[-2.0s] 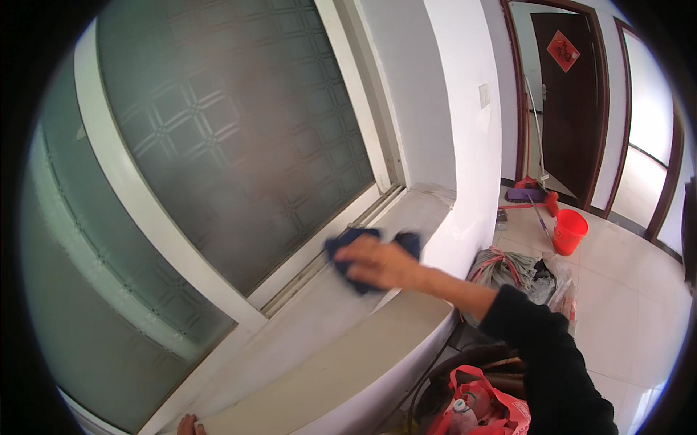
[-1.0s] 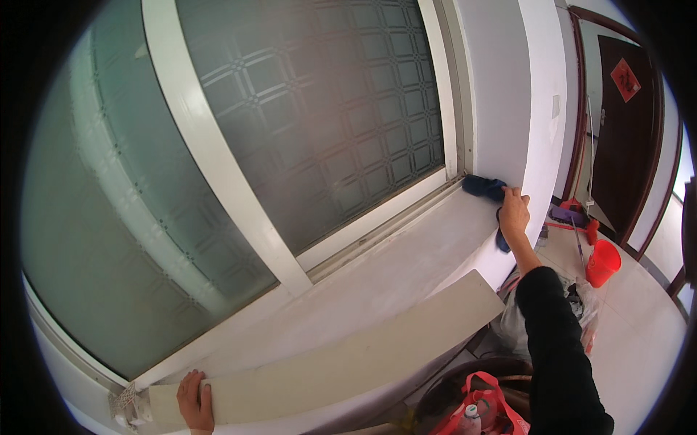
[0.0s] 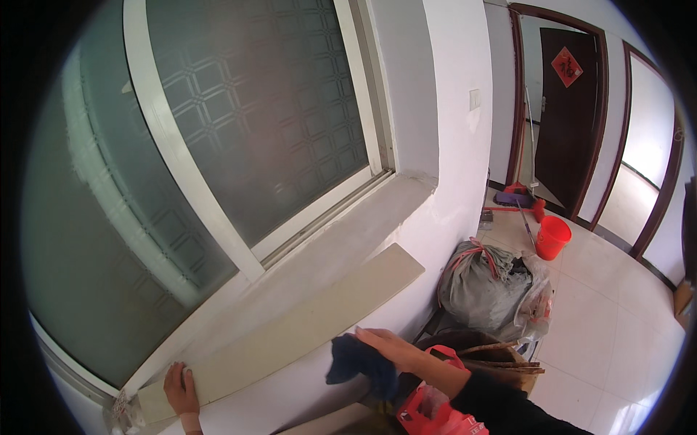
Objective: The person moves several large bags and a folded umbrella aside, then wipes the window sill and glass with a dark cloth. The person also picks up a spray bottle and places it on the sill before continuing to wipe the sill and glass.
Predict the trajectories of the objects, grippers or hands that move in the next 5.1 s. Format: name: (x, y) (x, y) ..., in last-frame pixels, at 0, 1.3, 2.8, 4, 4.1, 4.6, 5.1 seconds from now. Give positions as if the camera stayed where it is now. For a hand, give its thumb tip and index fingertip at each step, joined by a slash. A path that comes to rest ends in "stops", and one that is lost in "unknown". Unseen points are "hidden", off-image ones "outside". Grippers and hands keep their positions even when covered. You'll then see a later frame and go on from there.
dark blue cloth: (360, 364) (278, 330) (366, 236) (374, 297) (364, 268) (350, 281) (272, 317)
long beige board: (285, 331) (253, 324) (284, 295) (306, 280) (297, 280) (267, 311) (230, 337)
right hand: (359, 329)/(348, 342) (232, 298)/(238, 289) (352, 243)/(354, 240) (356, 273)/(365, 258) (354, 267)/(360, 256) (308, 244)/(323, 235) (224, 337)/(224, 325)

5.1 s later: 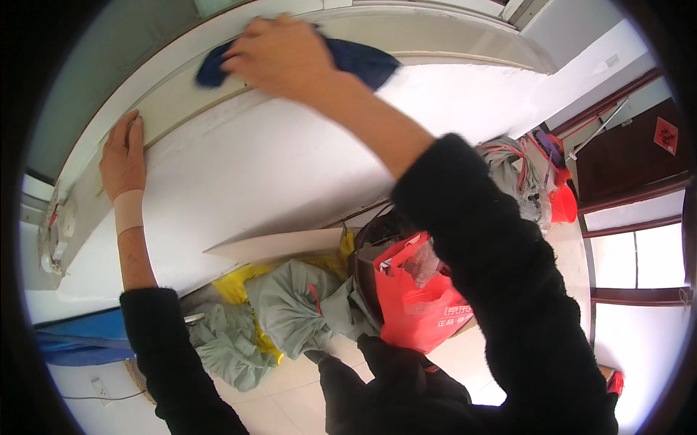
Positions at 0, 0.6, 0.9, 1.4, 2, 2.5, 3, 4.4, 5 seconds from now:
dark blue cloth: (332, 61) (531, 217) (472, 396) (398, 431) outside outside outside (564, 353) (579, 283)
long beige board: (256, 60) (504, 61) stops
left hand: (137, 119)/(135, 111) (130, 125)/(127, 114) (127, 122)/(123, 111) (213, 274)/(203, 251) (269, 337)/(270, 326) (296, 345)/(300, 339) (362, 354)/(361, 345) (513, 318)/(506, 317) (526, 308)/(518, 310)
right hand: (240, 67)/(247, 52) (535, 204)/(537, 206) (471, 392)/(477, 393) (402, 428)/(403, 429) outside outside outside (568, 350)/(565, 351) (582, 278)/(580, 280)

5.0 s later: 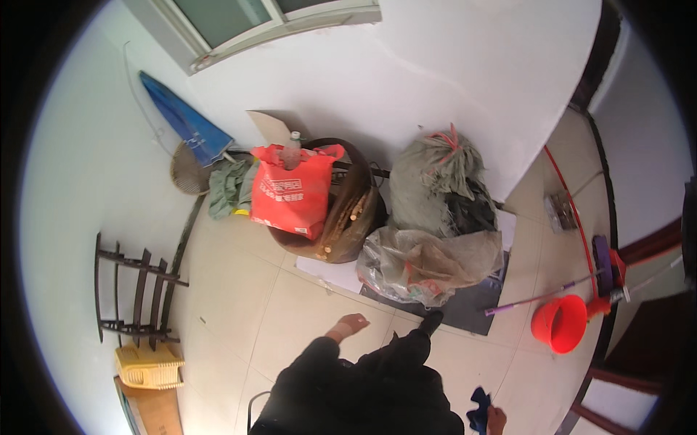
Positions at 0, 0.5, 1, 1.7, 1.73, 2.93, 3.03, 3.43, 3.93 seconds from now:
dark blue cloth: (479, 410) (512, 411) (524, 406) (540, 398) (542, 396) (582, 311) (592, 302) (613, 249) (606, 169)
left hand: (368, 324)/(364, 322) (400, 352)/(395, 356) (445, 366)/(441, 369) (452, 329)/(446, 331) (452, 325)/(446, 327) (462, 236)/(458, 239) (471, 223)/(467, 223) (494, 163)/(485, 168) (498, 130)/(492, 136)
right hand: (488, 407)/(486, 410) (521, 406)/(520, 410) (537, 420)/(536, 425) (550, 392)/(546, 398) (551, 387)/(547, 393) (585, 309)/(583, 312) (594, 298)/(593, 300) (617, 246)/(615, 249) (608, 162)/(606, 166)

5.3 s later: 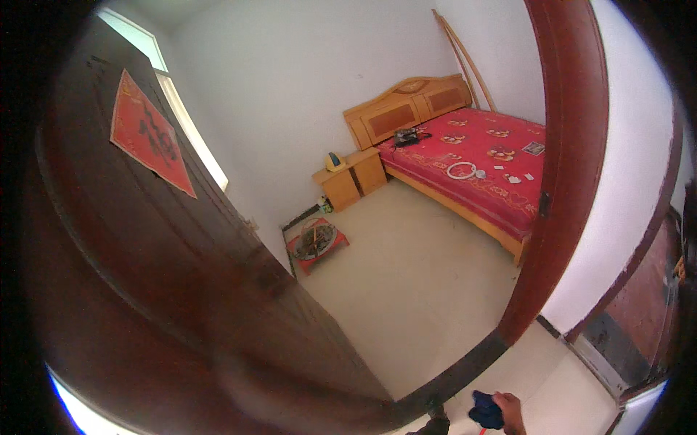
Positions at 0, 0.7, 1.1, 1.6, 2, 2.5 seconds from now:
dark blue cloth: (486, 411) (537, 362) (526, 316) hidden hidden hidden
left hand: outside (426, 346)/(427, 348) (483, 288)/(482, 293) (561, 170)/(560, 155) (582, 140)/(581, 121) (572, 194)/(577, 181)
right hand: (495, 394)/(494, 398) (539, 350)/(541, 349) (528, 310)/(528, 308) (531, 311)/(532, 303) (520, 309)/(523, 309) (522, 289)/(526, 293)

